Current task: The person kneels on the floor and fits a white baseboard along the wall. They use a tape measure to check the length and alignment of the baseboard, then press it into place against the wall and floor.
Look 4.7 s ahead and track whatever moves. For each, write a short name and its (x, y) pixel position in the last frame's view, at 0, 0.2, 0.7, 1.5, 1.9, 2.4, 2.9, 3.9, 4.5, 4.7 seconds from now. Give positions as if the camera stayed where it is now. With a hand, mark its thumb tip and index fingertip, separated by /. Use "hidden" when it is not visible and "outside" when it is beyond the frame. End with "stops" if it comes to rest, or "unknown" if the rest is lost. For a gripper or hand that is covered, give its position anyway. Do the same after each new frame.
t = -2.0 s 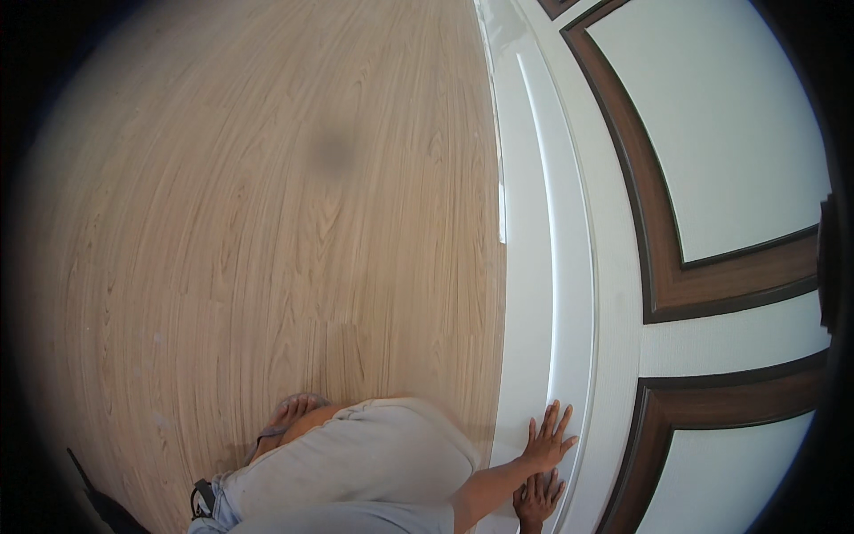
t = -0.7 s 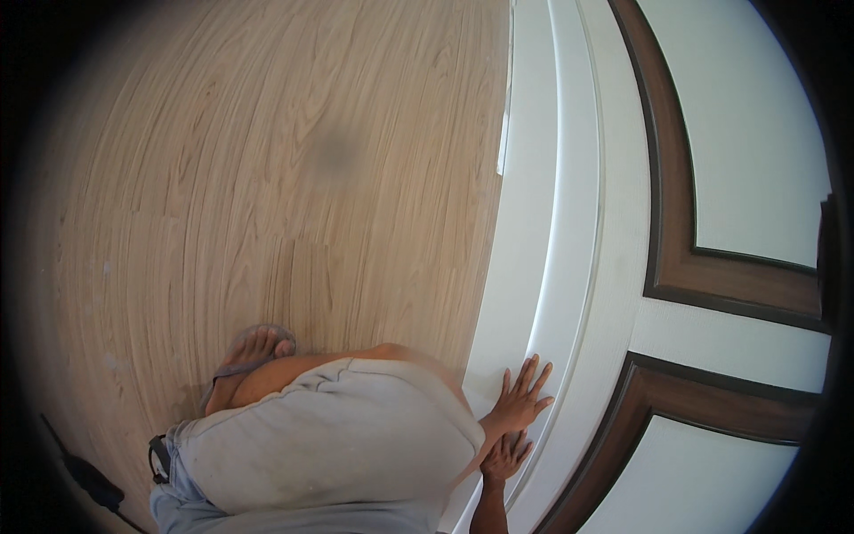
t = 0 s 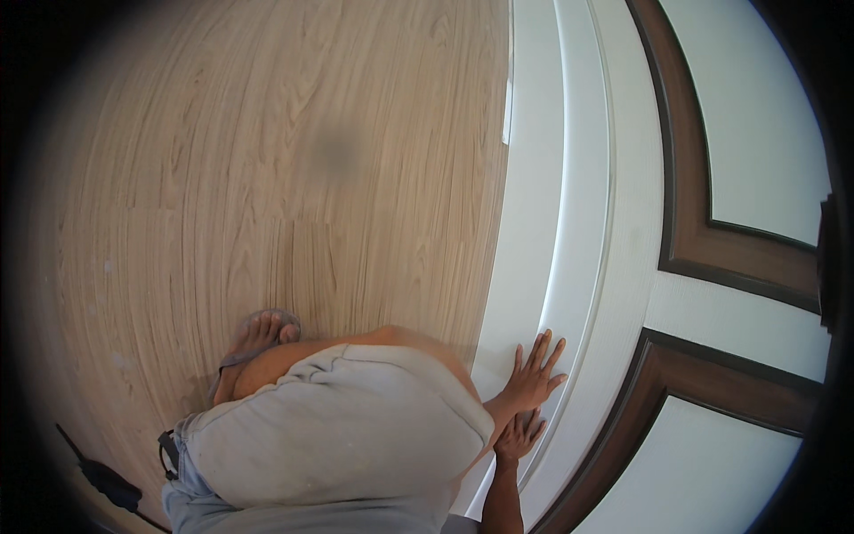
right hand: (503, 419)/(514, 405) (502, 416)/(516, 401) (502, 414)/(511, 406) (497, 416)/(511, 400) (498, 414)/(508, 402) (498, 413)/(507, 401) (499, 412)/(508, 396) (499, 413)/(507, 397) (495, 421)/(507, 400) (528, 426)/(551, 408)

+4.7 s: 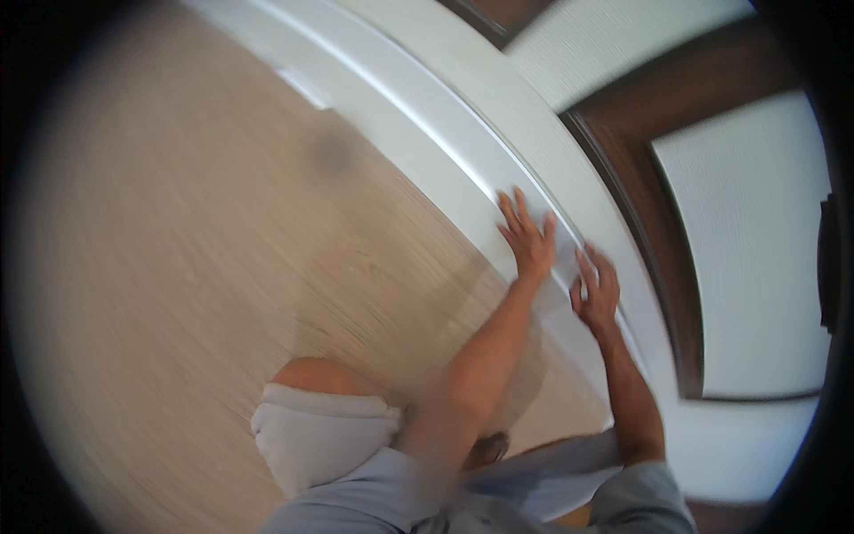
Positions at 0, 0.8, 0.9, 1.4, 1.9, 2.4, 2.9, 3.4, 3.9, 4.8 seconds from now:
long white baseboard: (458, 160) (461, 175) (459, 171) (466, 173) (460, 162) (439, 161) (426, 154) (426, 144) (421, 140) (381, 157)
left hand: (553, 212)/(511, 187) (543, 206)/(490, 180) (541, 206)/(486, 179) (545, 215)/(493, 183) (553, 219)/(502, 185) (509, 200)/(467, 186) (499, 204)/(471, 192) (434, 184)/(424, 190) (434, 174)/(423, 184) (372, 206)/(379, 235)
right hand: (580, 279)/(580, 250) (549, 275)/(575, 244) (549, 273)/(575, 244) (551, 269)/(579, 252) (553, 246)/(570, 237) (554, 245)/(562, 237) (529, 231)/(542, 226) (529, 231)/(544, 237) (530, 235)/(542, 240) (521, 225)/(535, 220)

